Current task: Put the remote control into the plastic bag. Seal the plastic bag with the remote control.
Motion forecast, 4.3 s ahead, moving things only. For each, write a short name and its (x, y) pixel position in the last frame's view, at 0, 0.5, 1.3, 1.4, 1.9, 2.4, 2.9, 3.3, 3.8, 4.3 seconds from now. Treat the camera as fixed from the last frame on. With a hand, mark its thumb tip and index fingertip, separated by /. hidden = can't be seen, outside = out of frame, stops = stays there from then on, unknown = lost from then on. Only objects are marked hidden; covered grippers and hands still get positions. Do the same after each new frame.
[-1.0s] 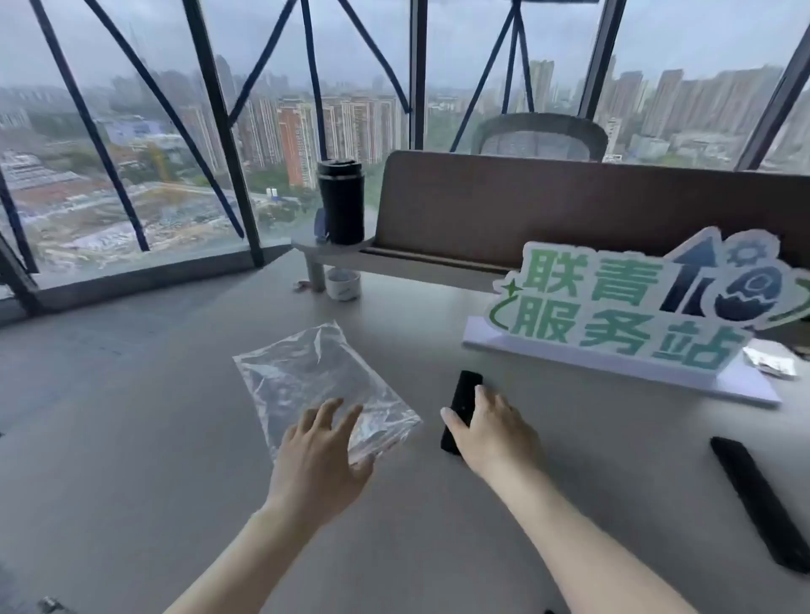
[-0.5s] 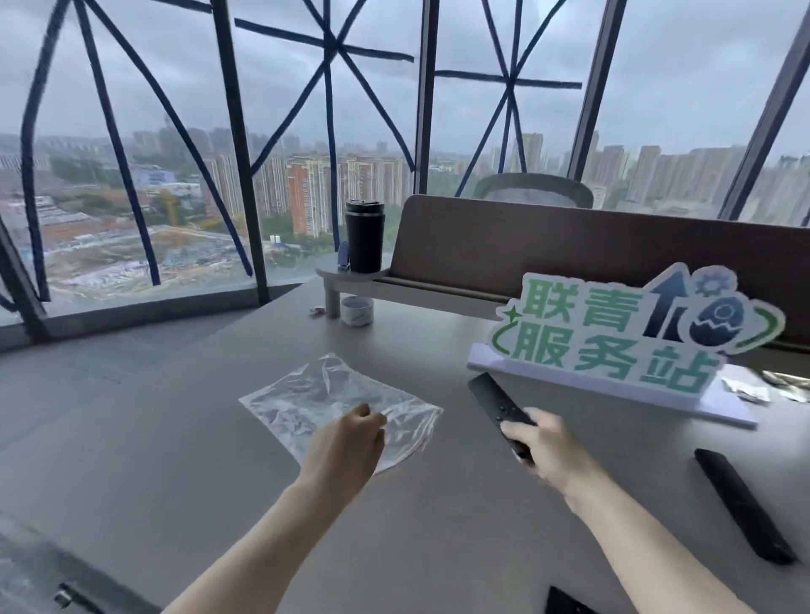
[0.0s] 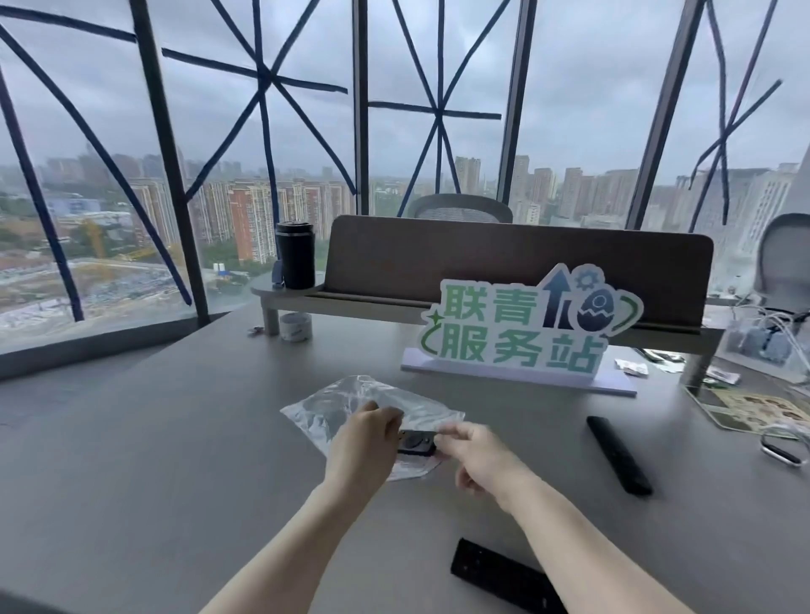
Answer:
clear plastic zip bag: (367, 422) (371, 452) (447, 452) (447, 452) (441, 452) (474, 418) (494, 439) (484, 451) (515, 420) (544, 450)
short black remote control: (400, 441) (526, 507) (526, 507) (526, 507) (526, 507) hidden hidden hidden hidden (586, 509)
wide black remote control: (513, 581) (517, 576) (495, 459) (476, 454) (458, 456) hidden hidden hidden hidden (568, 486)
slim black remote control: (619, 454) (619, 454) (619, 454) (619, 454) (618, 453) (616, 404) (536, 464) (532, 475) (525, 490) (517, 509)
left hand: (392, 419)/(396, 432) (437, 455)/(440, 465) (531, 407)/(534, 409) (512, 410)/(515, 412) (495, 424)/(492, 429) (532, 346)/(530, 353) (564, 390)/(563, 396) (543, 442)/(543, 409) (473, 387)/(483, 379) (488, 336)/(487, 312)
right hand: (433, 435)/(430, 439) outside/(587, 602) (540, 458)/(526, 462) (571, 461)/(554, 469) (626, 465)/(647, 477) (657, 415)/(666, 429) (600, 426)/(598, 453) (570, 447)/(568, 462) (630, 396)/(615, 394) (622, 322)/(618, 319)

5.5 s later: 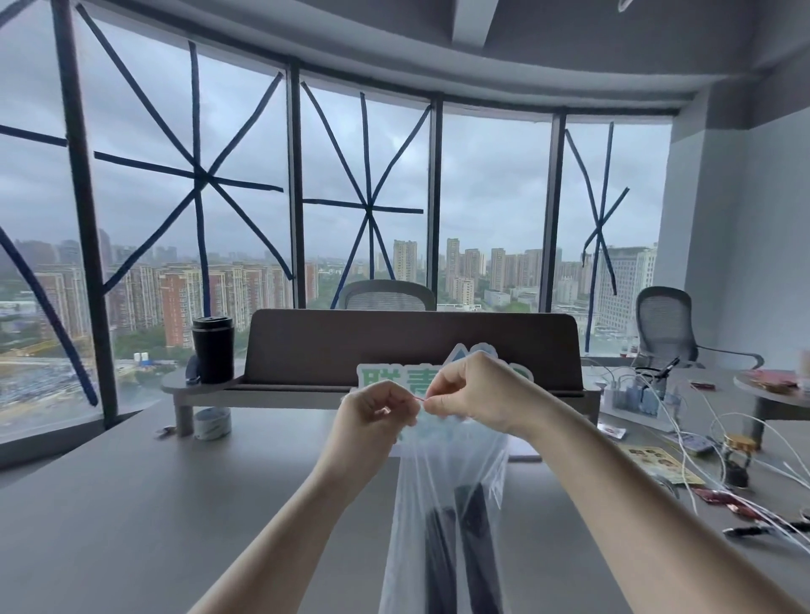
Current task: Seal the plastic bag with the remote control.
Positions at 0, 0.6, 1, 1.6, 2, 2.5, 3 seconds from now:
clear plastic zip bag: (449, 513) (429, 496) (419, 499) (364, 489) (350, 487) (281, 458) (233, 474)
short black remote control: (440, 566) (411, 549) (402, 553) (347, 539) (338, 534) (279, 486) hidden
wide black remote control: (478, 553) (467, 556) (454, 556) (397, 549) (387, 542) (319, 484) (268, 455)
slim black remote control: hidden (353, 580) (336, 588) (317, 587) (315, 585) (267, 535) hidden
left hand: (413, 408)/(418, 416) (412, 381)/(415, 392) (388, 384)/(393, 393) (314, 377)/(322, 379) (287, 382)/(296, 380) (220, 383)/(228, 372) (159, 470)/(170, 478)
right hand: (421, 405)/(430, 413) (423, 380)/(430, 391) (428, 392)/(434, 406) (451, 411)/(454, 424) (442, 400)/(455, 419) (345, 358)/(343, 372) (271, 498)/(276, 508)

